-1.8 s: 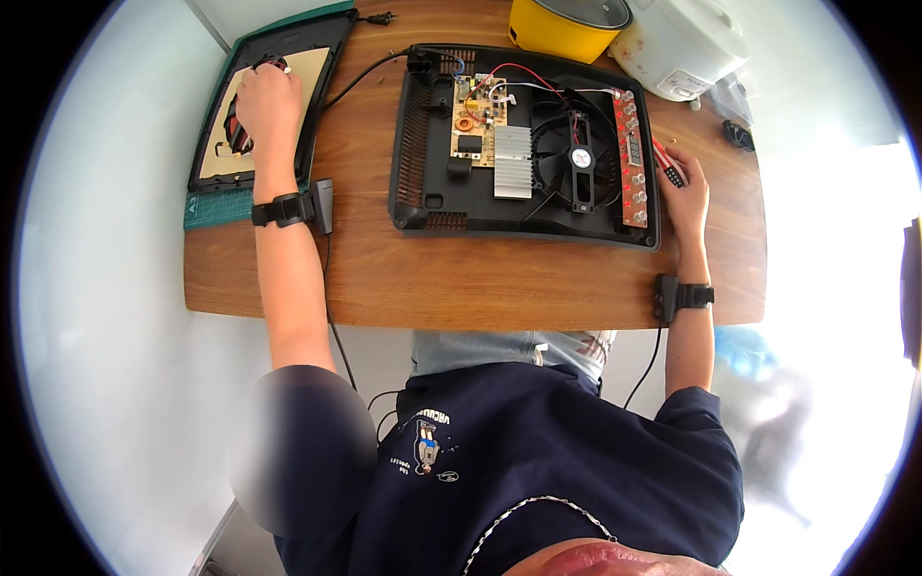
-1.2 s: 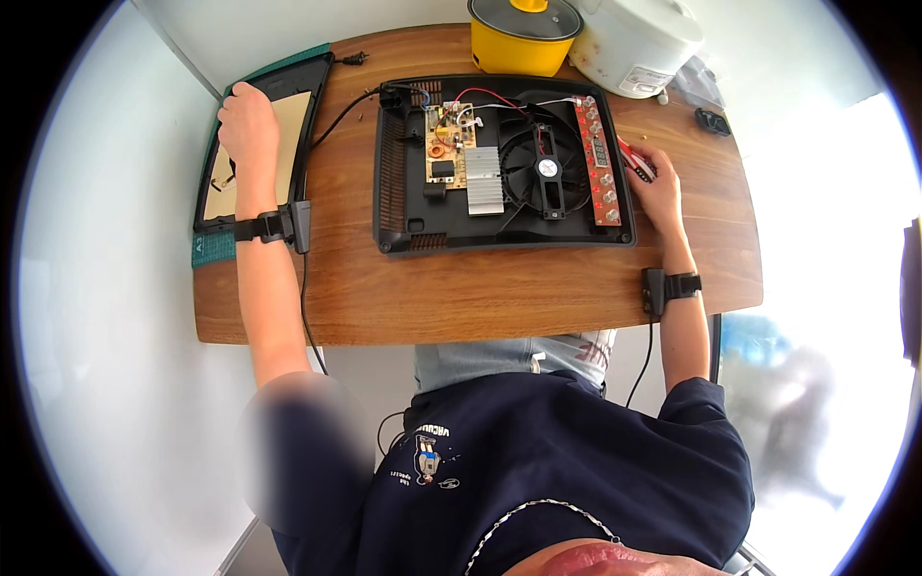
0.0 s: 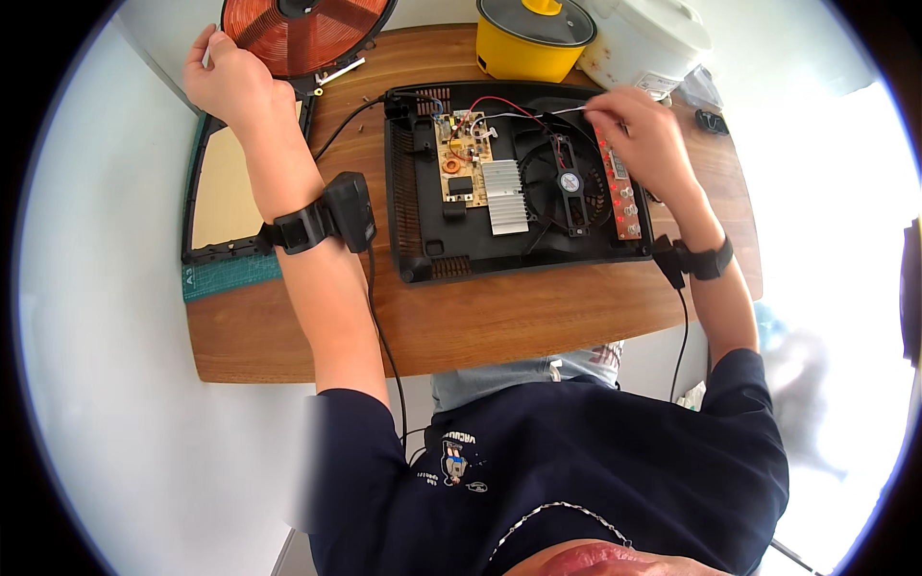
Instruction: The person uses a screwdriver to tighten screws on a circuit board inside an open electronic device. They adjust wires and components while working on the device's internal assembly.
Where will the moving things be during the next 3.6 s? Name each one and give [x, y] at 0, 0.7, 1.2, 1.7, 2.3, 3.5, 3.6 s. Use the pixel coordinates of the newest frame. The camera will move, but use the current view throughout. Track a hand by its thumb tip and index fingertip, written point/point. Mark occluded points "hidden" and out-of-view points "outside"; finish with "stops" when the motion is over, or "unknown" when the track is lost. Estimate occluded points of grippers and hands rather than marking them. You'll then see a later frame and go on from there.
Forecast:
round copper induction coil: [298, 12] [263, 64] [269, 65] [281, 58] [279, 66] [300, 58] [299, 58]
white ribbon cable with connector: [533, 115] [515, 98] [518, 123] [515, 73] [489, 94] [483, 90] [483, 89]
left hand: [219, 39]/[218, 28] [175, 58]/[187, 35] [180, 42]/[189, 29] [193, 37]/[195, 27] [195, 26]/[196, 24] [216, 15]/[216, 8] [218, 14]/[218, 8]
right hand: [595, 116]/[593, 105] [502, 98]/[500, 90] [514, 119]/[506, 110] [483, 91]/[478, 79] [476, 104]/[475, 99] stops

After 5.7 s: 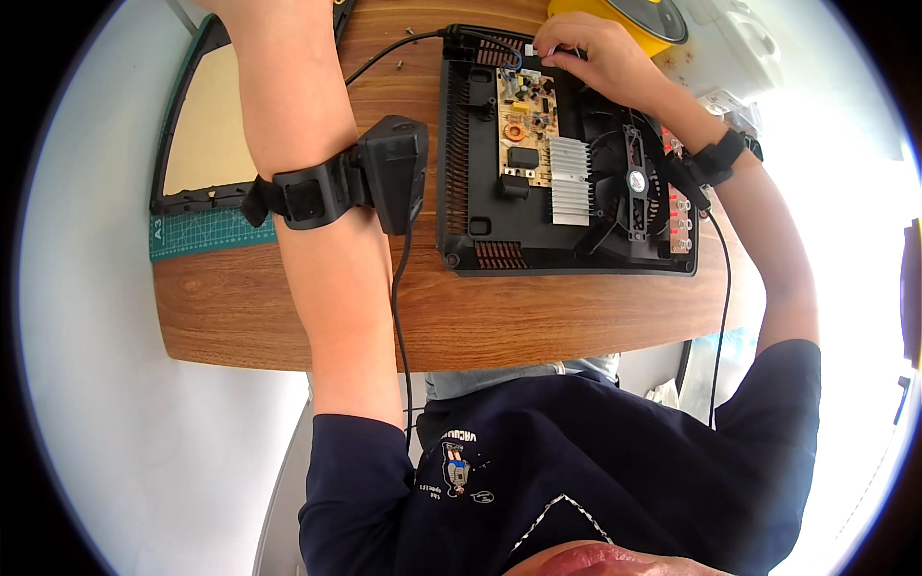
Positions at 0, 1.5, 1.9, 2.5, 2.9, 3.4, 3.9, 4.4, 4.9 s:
white ribbon cable with connector: [562, 50] [542, 53] [526, 50] [532, 60] stops
right hand: [549, 58]/[546, 49] [538, 66]/[538, 53] [529, 67]/[529, 51] [520, 22]/[508, 5] [443, 49]/[413, 44] [387, 47]/[390, 41] [384, 37]/[392, 30] [374, 48]/[370, 41] [385, 32]/[384, 19]

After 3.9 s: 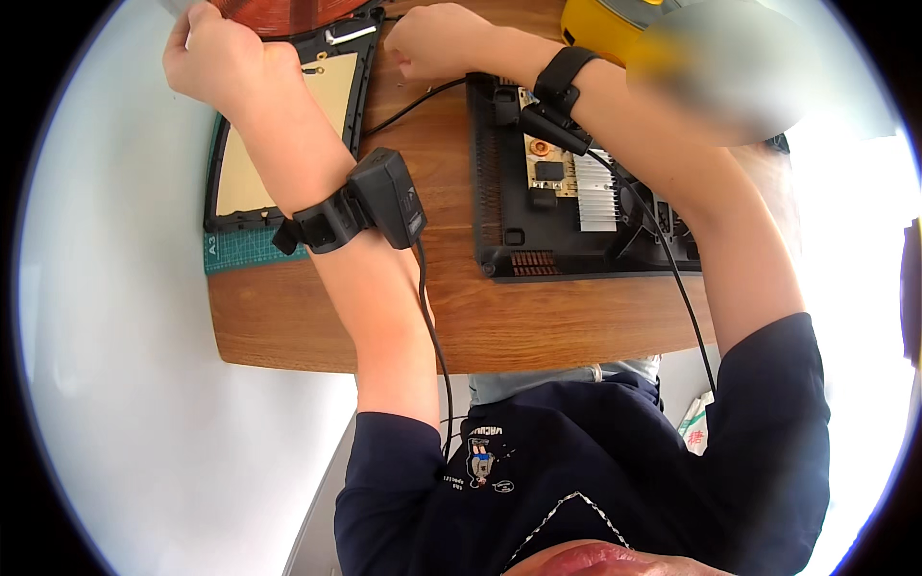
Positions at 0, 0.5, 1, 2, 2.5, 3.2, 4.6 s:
red and white screwdriver: hidden hidden hidden [724, 193] [724, 193] [724, 193] [686, 178]
round copper induction coil: [288, 10] outside outside [376, 34] [358, 60] [404, 54] [404, 54]
left hand: [211, 7]/outside [210, 7]/outside [219, 6]/outside [316, 15]/[324, 8] [307, 38]/[314, 31] [711, 128]/[724, 102] [668, 144]/[662, 138]
right hand: [413, 62]/[420, 55] [406, 72]/[401, 66] [414, 57]/[411, 45] [714, 138]/[705, 129] [729, 159]/[726, 150] [757, 173]/[752, 168] [701, 191]/[698, 169]

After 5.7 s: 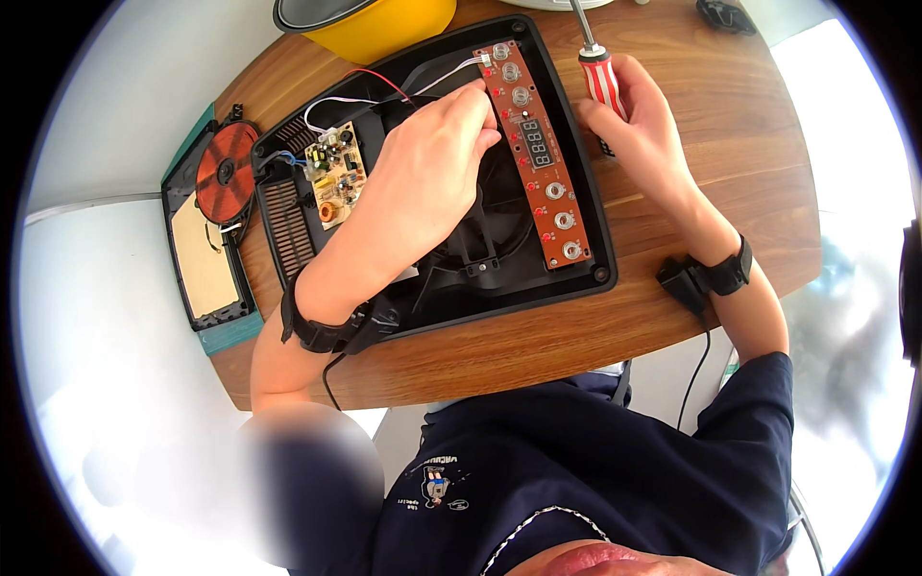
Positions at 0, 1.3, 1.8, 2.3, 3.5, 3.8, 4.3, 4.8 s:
red and white screwdriver: [598, 72] [591, 75] [583, 72] [579, 70] [576, 61] [576, 62] [595, 55] [570, 77]
left hand: [491, 133]/[488, 115] [503, 157]/[497, 139] [485, 156]/[487, 135] [477, 156]/[486, 132] [489, 136]/[478, 129] [476, 127]/[476, 116] [436, 72]/[447, 59] [446, 83]/[451, 69]
right hand: [584, 99]/[584, 82] [559, 92]/[563, 76] [545, 95]/[557, 76] [545, 97]/[558, 75] [559, 73]/[552, 65] [567, 74]/[553, 59] [592, 81]/[599, 33] [583, 97]/[578, 58]

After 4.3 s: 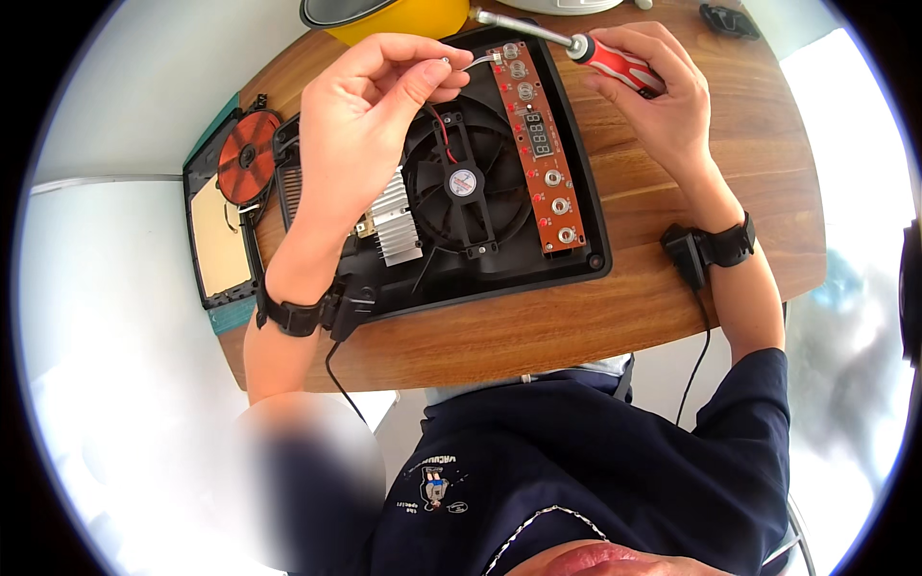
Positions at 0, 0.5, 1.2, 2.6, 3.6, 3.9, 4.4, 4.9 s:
red and white screwdriver: [594, 53] [571, 75] [569, 70] outside outside outside stops
left hand: [441, 64]/[452, 54] [450, 74]/[456, 63] [435, 70]/[444, 66] [515, 7]/outside [515, 33]/[509, 27] [506, 36]/[509, 30] [523, 57]/[517, 36] [501, 45]/[512, 36]
right hand: [590, 77]/[594, 32] [582, 92]/[575, 55] [584, 91]/[572, 54] unknown

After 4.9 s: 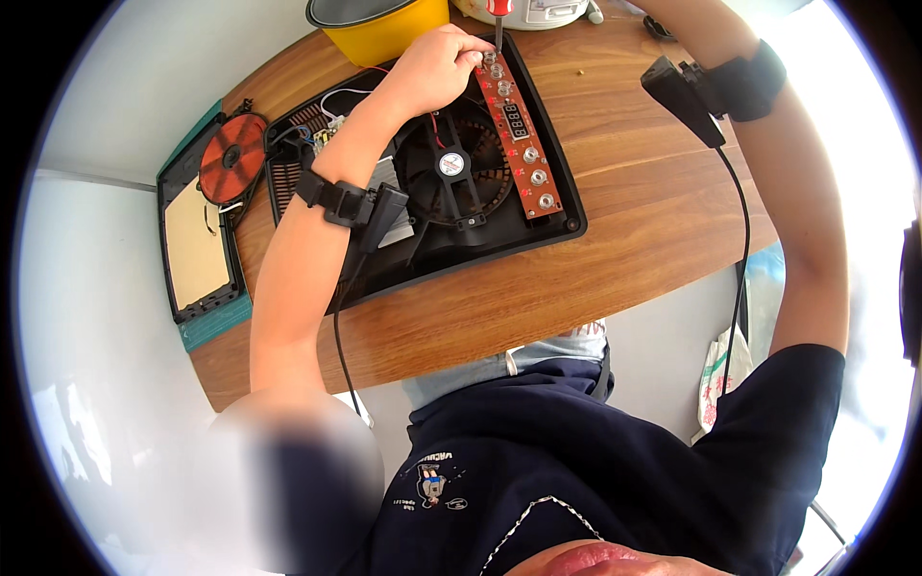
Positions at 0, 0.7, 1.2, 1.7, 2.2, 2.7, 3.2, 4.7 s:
red and white screwdriver: [498, 9] [516, 13] [530, 16] [520, 21] [502, 30] [495, 31] [499, 26] hidden
left hand: [472, 59]/[480, 51] [474, 54]/[489, 51] [473, 40]/[482, 43] [476, 43]/[482, 45] [476, 47]/[481, 46] [473, 46]/[475, 45] [481, 47]/[483, 46] [479, 52]/[470, 46]

